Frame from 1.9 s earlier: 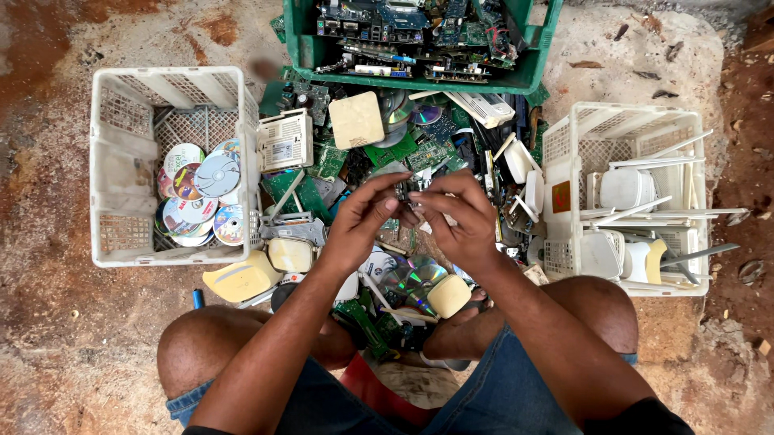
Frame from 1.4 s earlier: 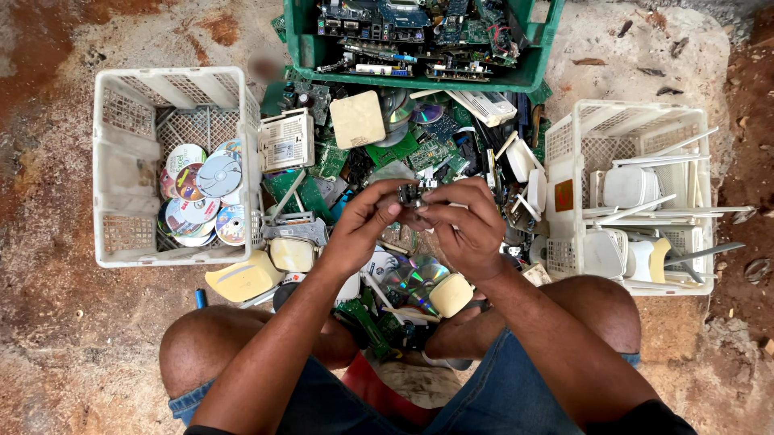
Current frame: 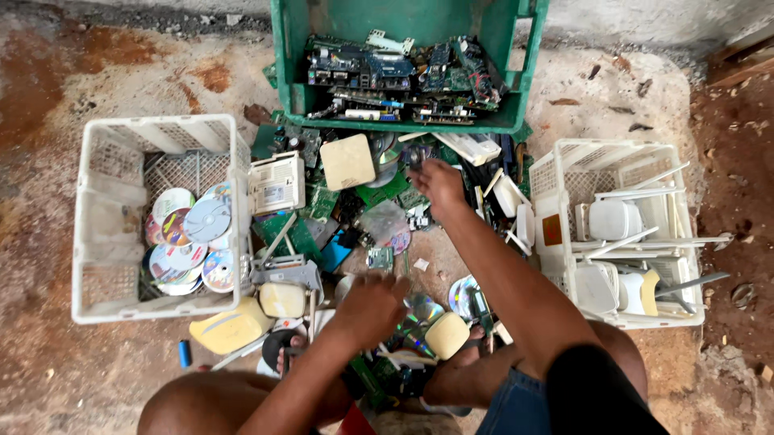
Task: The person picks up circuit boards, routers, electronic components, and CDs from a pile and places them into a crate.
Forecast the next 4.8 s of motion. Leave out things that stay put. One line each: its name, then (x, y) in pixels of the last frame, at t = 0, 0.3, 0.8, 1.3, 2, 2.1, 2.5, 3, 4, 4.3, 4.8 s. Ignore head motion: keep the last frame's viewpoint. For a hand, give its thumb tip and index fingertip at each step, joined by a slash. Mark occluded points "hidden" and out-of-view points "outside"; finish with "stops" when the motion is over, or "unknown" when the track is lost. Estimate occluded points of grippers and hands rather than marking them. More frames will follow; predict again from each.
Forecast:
small dark circuit board: (414, 161) (415, 78) hidden hidden hidden hidden hidden hidden hidden hidden hidden
white CD with dark logo: (370, 304) (370, 304) (370, 304) (373, 315) (375, 274) (362, 252) (385, 247) (384, 236) (340, 212) (125, 231) (196, 242)
left hand: (405, 310)/(403, 290) (405, 325)/(399, 291) (352, 258)/(353, 236) (354, 256)/(350, 243) (356, 254)/(344, 247) (352, 253)/(341, 237) (351, 253)/(355, 242) (354, 242)/(348, 243) (297, 228)/(291, 228) (98, 262)/(84, 269) (183, 262)/(177, 264)
right hand: (425, 164)/(421, 160) (419, 84)/(420, 82) (402, 249)/(401, 246) (376, 307)/(383, 293) (378, 270)/(385, 262) (384, 246)/(393, 238) (424, 247)/(430, 234) (414, 237)/(419, 231) (431, 224)/(423, 214) (420, 242)/(415, 236) (418, 270)/(413, 264)

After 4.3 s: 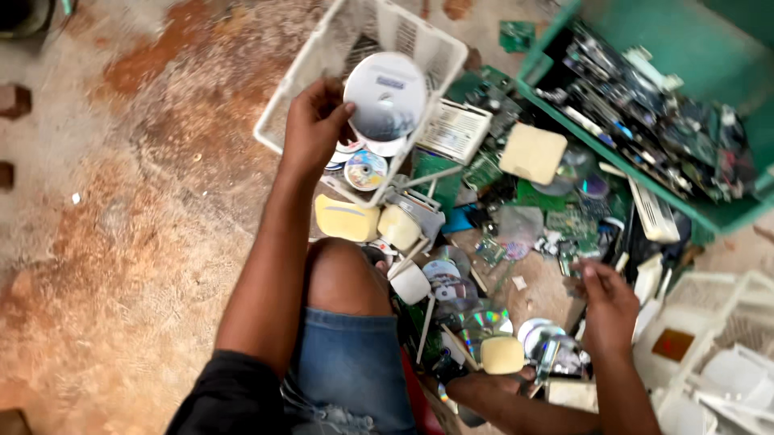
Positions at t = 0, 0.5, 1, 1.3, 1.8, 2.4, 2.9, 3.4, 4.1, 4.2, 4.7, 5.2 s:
white CD with dark logo: (386, 97) (360, 133) (370, 133) stops
light blue travel CD: (441, 274) (441, 274) (441, 274) (441, 274) (446, 275) (515, 252) (592, 239) (605, 250) (531, 123) (467, 79) (360, 118) (367, 113)
left hand: (355, 108)/(347, 107) (345, 144)/(341, 142) (342, 135)/(343, 134) (485, 180)/(491, 161) (543, 230)/(546, 224) (539, 222)/(537, 213) (555, 229)/(569, 228) (574, 226)/(580, 233) (493, 130)/(486, 129) (432, 90)/(426, 85) (346, 127)/(341, 125) (364, 112)/(360, 116)
right hand: (588, 270)/(584, 262) (548, 289)/(544, 281) (453, 285)/(461, 272) (454, 293)/(465, 278) (455, 283)/(460, 281) (524, 251)/(529, 242) (611, 267)/(629, 259) (646, 269)/(646, 275) (617, 262)/(615, 248) (590, 266)/(585, 255) (513, 297)/(507, 286) (468, 277)/(474, 263)

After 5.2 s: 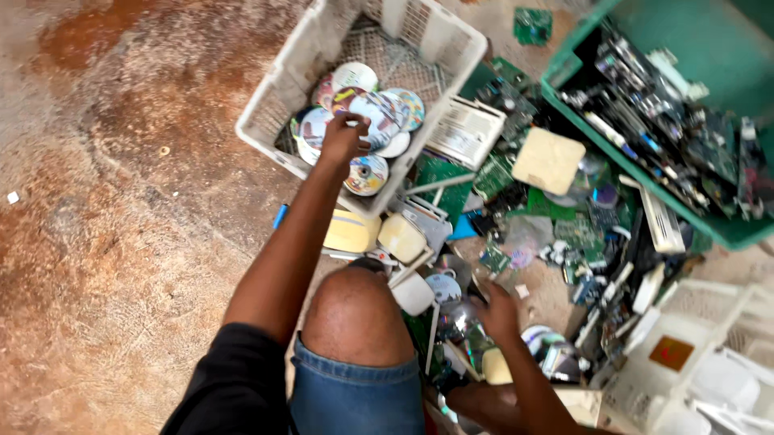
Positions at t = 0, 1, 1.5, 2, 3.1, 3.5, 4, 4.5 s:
light blue travel CD: (373, 120) (517, 193) (517, 193) (517, 193) hidden hidden hidden hidden
light blue travel CD: (443, 288) (563, 274) (597, 267) (625, 280) (539, 107) (381, 125) (392, 125) (396, 122)
left hand: (370, 120)/(364, 121) (586, 279)/(601, 266) (619, 275)/(635, 282) (656, 295)/(665, 312) (518, 129)/(514, 123) (358, 140)/(355, 130) (391, 132)/(384, 137) (668, 242)/(666, 227)
right hand: (473, 297)/(479, 282) (620, 314)/(625, 311) (665, 318)/(677, 320) (714, 342)/(710, 359) (636, 315)/(647, 298) (568, 321)/(569, 302) (527, 316)/(525, 302) (445, 286)/(441, 275)

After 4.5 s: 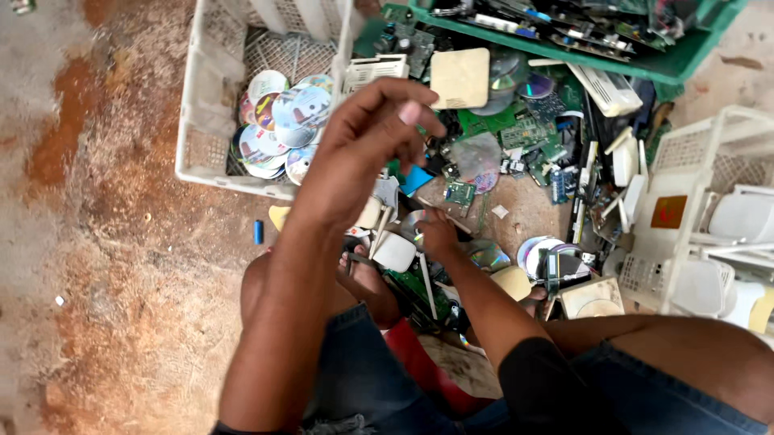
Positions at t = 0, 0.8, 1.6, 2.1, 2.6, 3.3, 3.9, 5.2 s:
blue BELL CD: (418, 227) (531, 171) (549, 149) (548, 173) (546, 142) (484, 67) (293, 133) (321, 109)
left hand: (410, 108)/(427, 95) (508, 151)/(497, 167) (501, 155)/(512, 144) (514, 162)/(525, 167) (514, 155)/(517, 135) (447, 100)/(440, 85) (282, 149)/(276, 145) (504, 164)/(508, 147)
right hand: (423, 236)/(416, 228) (557, 189)/(552, 187) (579, 180)/(624, 146) (603, 170)/(602, 189) (589, 172)/(609, 144) (582, 167)/(587, 143) (497, 200)/(495, 185) (432, 247)/(442, 239)

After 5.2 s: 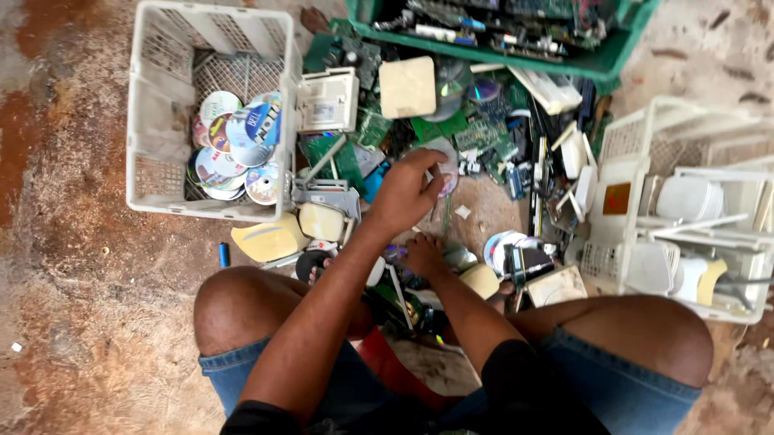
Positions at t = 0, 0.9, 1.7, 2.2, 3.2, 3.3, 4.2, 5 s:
long black laptop battery: hidden (476, 171) (477, 149) (476, 153) (481, 139) (472, 157) (427, 136) (558, 24)
left hand: (445, 176)/(447, 160) (439, 165)/(421, 139) (462, 191)/(459, 143) (473, 197)/(467, 148) (480, 193)/(467, 145) (481, 198)/(473, 149) (441, 153)/(439, 132) (456, 194)/(454, 175)
right hand: (400, 255)/(409, 246) (481, 214)/(481, 182) (476, 205)/(479, 163) (479, 209)/(465, 172) (476, 205)/(488, 165) (486, 202)/(495, 173) (466, 207)/(482, 174) (562, 48)/(555, 49)

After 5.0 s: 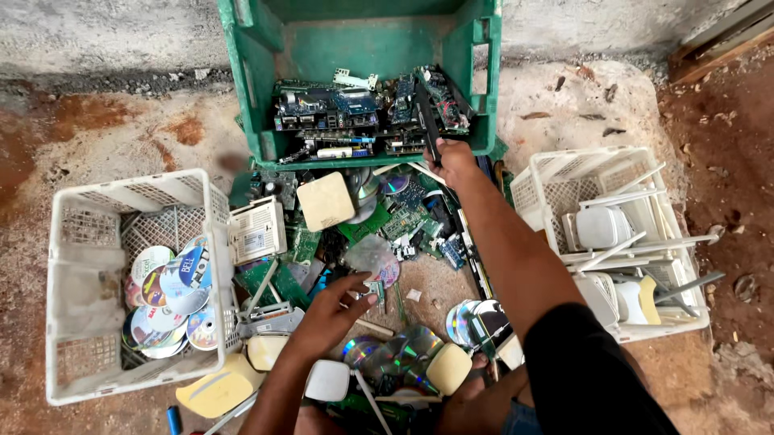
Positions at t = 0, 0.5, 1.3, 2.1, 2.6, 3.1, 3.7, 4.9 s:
silver CD with green lettering: (382, 362) (382, 362) (376, 359) (374, 311) (352, 296) (350, 263) (358, 274) (345, 277)
left hand: (373, 296)/(370, 276) (366, 295)/(363, 274) (366, 303)/(366, 279) (356, 301)/(343, 308) (328, 283)/(328, 284) (313, 288)/(326, 286) (323, 289)/(331, 280) (297, 292)/(311, 280)
right hand: (438, 138)/(434, 140) (410, 233)/(411, 238) (381, 335)/(384, 334) (408, 289)/(396, 277) (390, 275)/(385, 261) (404, 276)/(393, 264) (412, 281)/(400, 257) (401, 276)/(394, 264)

